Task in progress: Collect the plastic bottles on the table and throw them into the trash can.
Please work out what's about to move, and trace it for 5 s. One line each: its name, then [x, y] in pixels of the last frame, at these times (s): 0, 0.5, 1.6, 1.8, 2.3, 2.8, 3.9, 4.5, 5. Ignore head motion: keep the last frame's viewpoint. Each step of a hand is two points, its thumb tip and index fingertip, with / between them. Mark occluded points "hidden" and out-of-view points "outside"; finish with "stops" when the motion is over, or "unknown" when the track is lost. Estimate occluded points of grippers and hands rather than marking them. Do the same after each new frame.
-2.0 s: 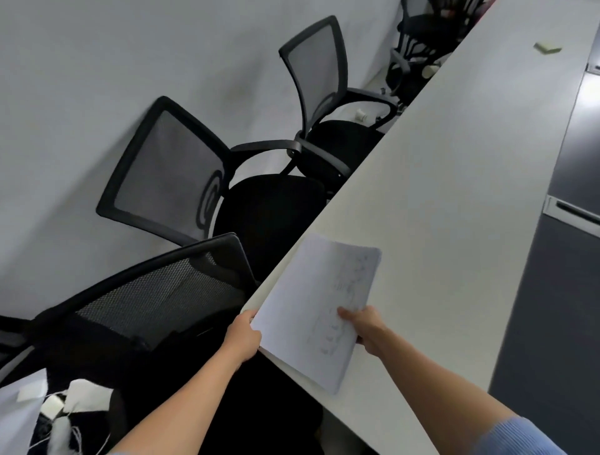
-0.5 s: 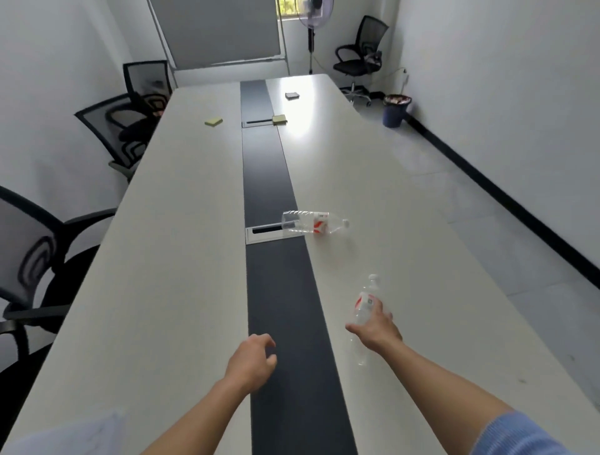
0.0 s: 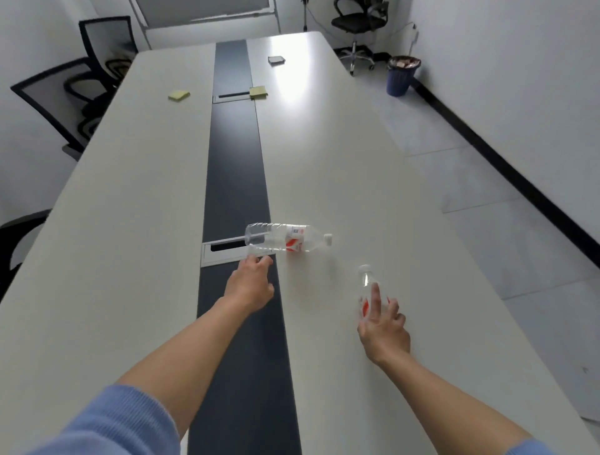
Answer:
clear plastic bottle with red label: [371, 306] [369, 297] outside outside outside outside outside outside outside
clear plastic bottle with red label: [287, 238] [290, 250] outside outside outside outside outside [553, 31] outside
left hand: [270, 282]/[269, 257] [296, 269]/[287, 243] outside outside outside outside outside [560, 7]/[544, 12] outside
right hand: [361, 310]/[377, 283] [357, 313]/[371, 281] outside outside unknown

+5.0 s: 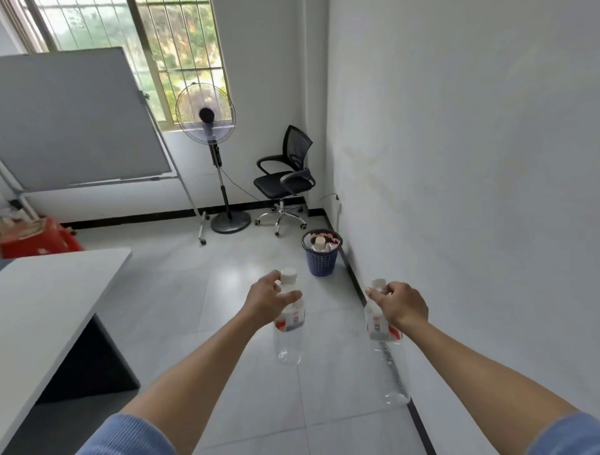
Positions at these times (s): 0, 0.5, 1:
clear plastic bottle with red label: [386, 341] [343, 208] [326, 178]
clear plastic bottle with red label: [289, 317] [297, 203] [298, 175]
left hand: [301, 292]/[290, 286] [303, 194]/[296, 189] [294, 166]/[288, 169]
right hand: [368, 287]/[383, 302] [340, 189]/[350, 193] [331, 176]/[338, 177]

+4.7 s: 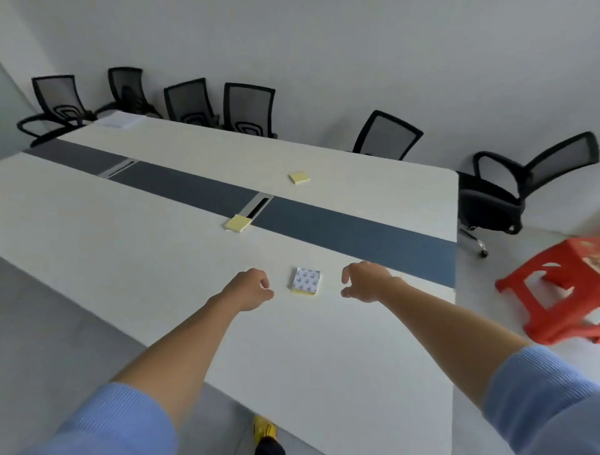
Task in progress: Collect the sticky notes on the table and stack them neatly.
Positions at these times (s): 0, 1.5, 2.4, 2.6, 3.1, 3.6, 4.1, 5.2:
sticky note pad with patterned white backing: [306, 281] [247, 234] [241, 215] [241, 215] [231, 219] [204, 227] [191, 232] [41, 252]
yellow sticky note pad: [300, 177] [300, 177] [296, 176] [298, 179] [256, 196] [230, 229] [234, 222] [44, 224]
yellow sticky note pad: [238, 223] [238, 223] [238, 223] [238, 223] [238, 223] [237, 219] [240, 215] [34, 242]
left hand: [272, 292]/[266, 288] [230, 229]/[234, 236] [240, 213]/[235, 210] [240, 213]/[235, 211] [227, 215]/[228, 217] [200, 228]/[200, 226] [187, 231]/[187, 231] [28, 232]/[49, 234]
right hand: [342, 291]/[344, 280] [256, 224]/[254, 233] [289, 179]/[304, 178] [286, 185]/[305, 184] [256, 191]/[258, 195] [227, 224]/[241, 223] [233, 224]/[239, 223] [43, 218]/[47, 219]

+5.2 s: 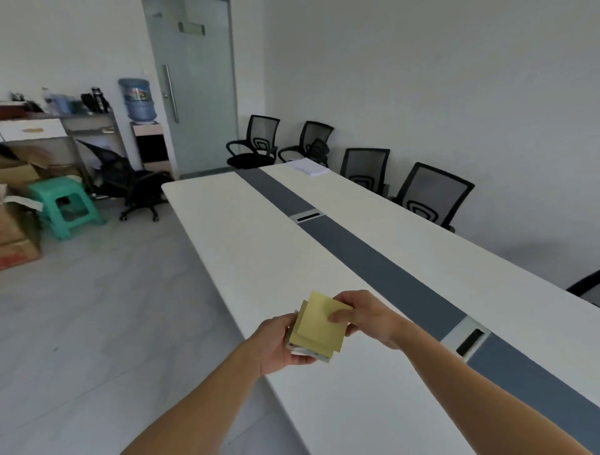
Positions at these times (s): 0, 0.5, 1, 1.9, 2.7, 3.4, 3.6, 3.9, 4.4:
sticky note pad with patterned white backing: [307, 352] [144, 274] [103, 235] hidden [117, 134] hidden hidden hidden hidden
yellow sticky note pad: [323, 321] [114, 233] [78, 197] [38, 128] [104, 106] [178, 103] [201, 107] [230, 113] [269, 132]
yellow sticky note pad: [302, 334] [135, 265] hidden hidden hidden hidden hidden hidden hidden
left hand: [297, 316]/[313, 326] [134, 246]/[156, 256] [92, 215]/[100, 222] [53, 150]/[55, 156] [114, 125]/[116, 130] [192, 122]/[194, 124] [214, 125]/[216, 129] [242, 132]/[244, 135] [275, 149]/[277, 152]
right hand: [330, 317]/[327, 315] [154, 234]/[156, 245] [121, 203]/[121, 215] [63, 147]/[72, 155] [124, 124]/[125, 130] [195, 120]/[194, 125] [216, 124]/[217, 127] [242, 130]/[243, 133] [274, 150]/[275, 154]

